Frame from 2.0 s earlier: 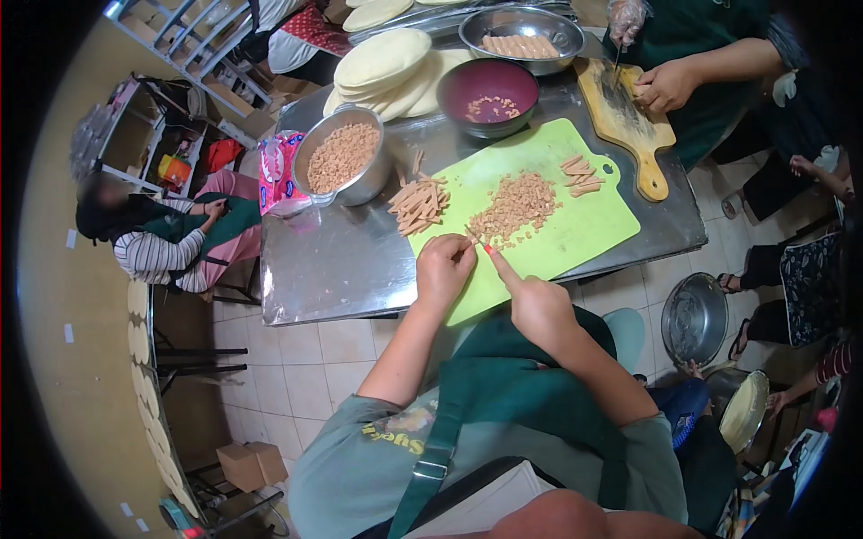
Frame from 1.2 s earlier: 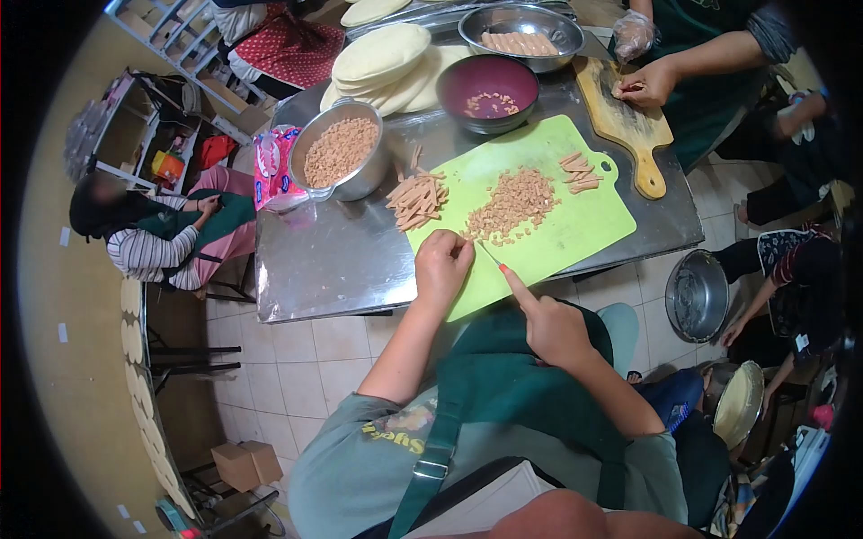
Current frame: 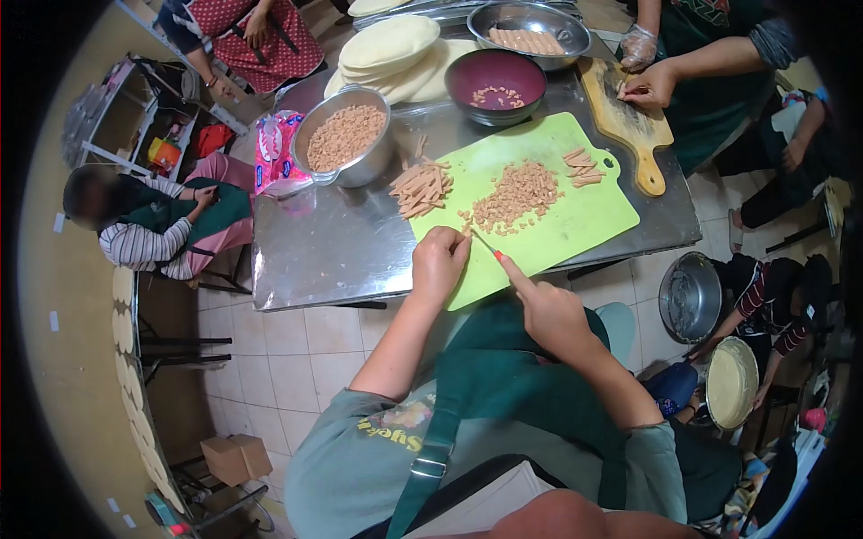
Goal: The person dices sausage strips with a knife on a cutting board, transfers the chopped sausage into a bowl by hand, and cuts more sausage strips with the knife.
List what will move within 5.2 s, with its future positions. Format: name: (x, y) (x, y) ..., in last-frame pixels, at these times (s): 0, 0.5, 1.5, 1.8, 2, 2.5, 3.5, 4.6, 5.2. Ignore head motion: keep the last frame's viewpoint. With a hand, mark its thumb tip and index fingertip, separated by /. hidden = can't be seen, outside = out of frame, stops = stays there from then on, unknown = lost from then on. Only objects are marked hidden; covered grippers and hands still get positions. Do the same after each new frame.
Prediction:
red-handled knife: (499, 255) (504, 266) (499, 258) (492, 259) (507, 253) (519, 238) (491, 258) (486, 260) (481, 258)
small bunch of short sausage strips: (464, 234) (466, 237) (463, 238) (460, 240) (460, 241) (454, 244) (457, 243) (452, 244) (448, 243)
left hand: (467, 241)/(460, 242) (467, 247)/(462, 244) (464, 243)/(458, 245) (461, 245)/(457, 244) (449, 244)/(446, 231) (463, 285)/(460, 286) (463, 247)/(457, 242) (458, 243)/(445, 246) (457, 245)/(444, 246)
right hand: (529, 304)/(504, 257) (531, 310)/(512, 265) (526, 306)/(503, 261) (524, 303)/(498, 262) (534, 298)/(515, 253) (542, 281)/(529, 235) (513, 299)/(499, 257) (519, 308)/(492, 262) (512, 300)/(489, 259)

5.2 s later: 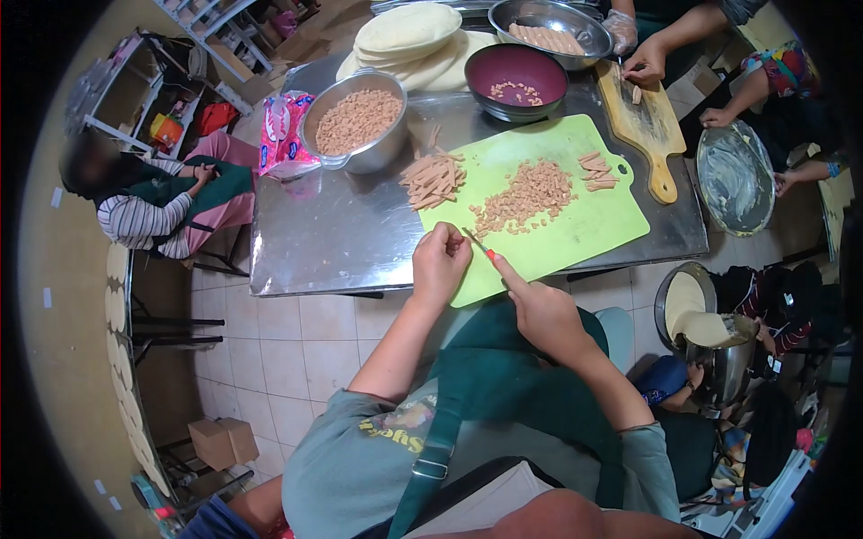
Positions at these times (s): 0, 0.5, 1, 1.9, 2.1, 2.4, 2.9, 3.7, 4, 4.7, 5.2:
red-handled knife: (492, 255) (511, 272) (542, 254) (627, 180) (626, 178) (624, 181) (627, 180) (629, 177) (630, 179) stops
bunch of sausage strips: (596, 170) (596, 170) (596, 170) (596, 170) (596, 170) (596, 170) (601, 175) (598, 180) (604, 183) (591, 164) (478, 201)
pile of diced sausage: (529, 197) (529, 197) (536, 194) (541, 188) (550, 190) (544, 185) stops
left hand: (467, 240)/(454, 240) (466, 236)/(457, 235) (519, 266)/(518, 225) (526, 208)/(519, 179) (545, 193)/(543, 168) (542, 168)/(555, 156) (605, 197)/(607, 154) (608, 189)/(602, 179) (612, 189)/(607, 178) (608, 175)/(601, 166) (497, 208)/(489, 194)
right hand: (520, 300)/(501, 257) (534, 310)/(521, 266) (574, 291)/(551, 261) (617, 209)/(626, 185) stops

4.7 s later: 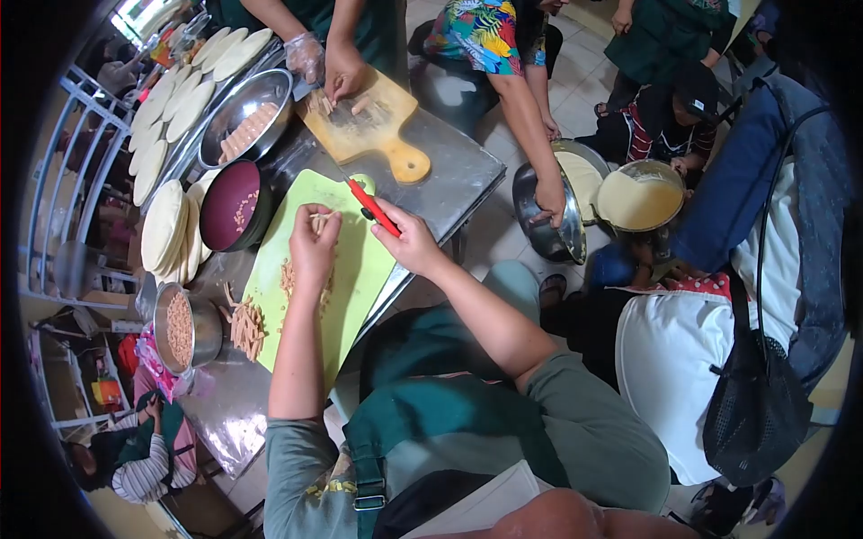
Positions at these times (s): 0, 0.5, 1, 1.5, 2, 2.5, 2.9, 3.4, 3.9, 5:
red-handled knife: (363, 199) (368, 199) (356, 216) (339, 326) (317, 325) (312, 319) (291, 305) (310, 259) (309, 261) (313, 253)
bunch of sausage strips: (320, 222) (274, 327) (286, 330) (284, 340) (292, 327) (291, 322) (292, 316) (298, 319) stops
left hand: (337, 217)/(326, 216) (286, 323)/(275, 317) (297, 330)/(284, 323) (301, 349)/(271, 327) (303, 331)/(289, 316) (299, 330)/(286, 316) (297, 330)/(286, 313) (299, 333)/(291, 317) stops
right hand: (373, 228)/(373, 199) (374, 230)/(374, 202) (367, 249)/(361, 219) (370, 339)/(348, 318) (351, 343)/(326, 319) (346, 337)/(323, 313) (326, 326)/(299, 298) (333, 285)/(321, 255) (331, 287)/(318, 253) (334, 281)/(325, 250)

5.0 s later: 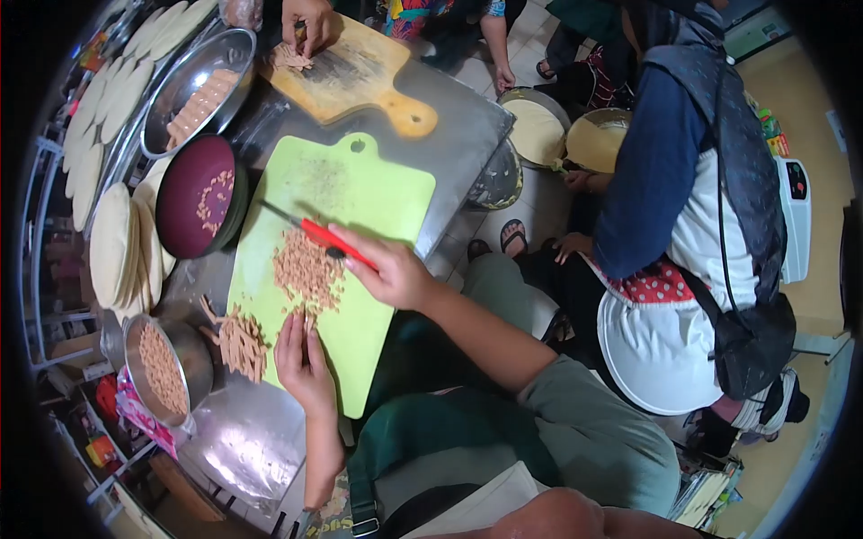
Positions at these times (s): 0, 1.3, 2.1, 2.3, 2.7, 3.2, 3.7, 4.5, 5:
red-handled knife: (320, 234) (332, 291) (342, 335) (348, 339) (350, 340) (350, 346) (345, 346) (333, 350) (336, 357)
left hand: (310, 334)/(298, 317) (304, 331)/(295, 317) (305, 335)/(298, 328) (305, 333)/(298, 326) (304, 335)/(297, 328) (303, 335)/(297, 332) stops
right hand: (350, 264)/(335, 227) (361, 315)/(345, 280) (387, 361)/(352, 337) (391, 359)/(355, 339) (395, 358)/(355, 341) (397, 366)/(356, 346) (391, 368)/(353, 346) (376, 367)/(339, 349) (376, 377)/(343, 354)

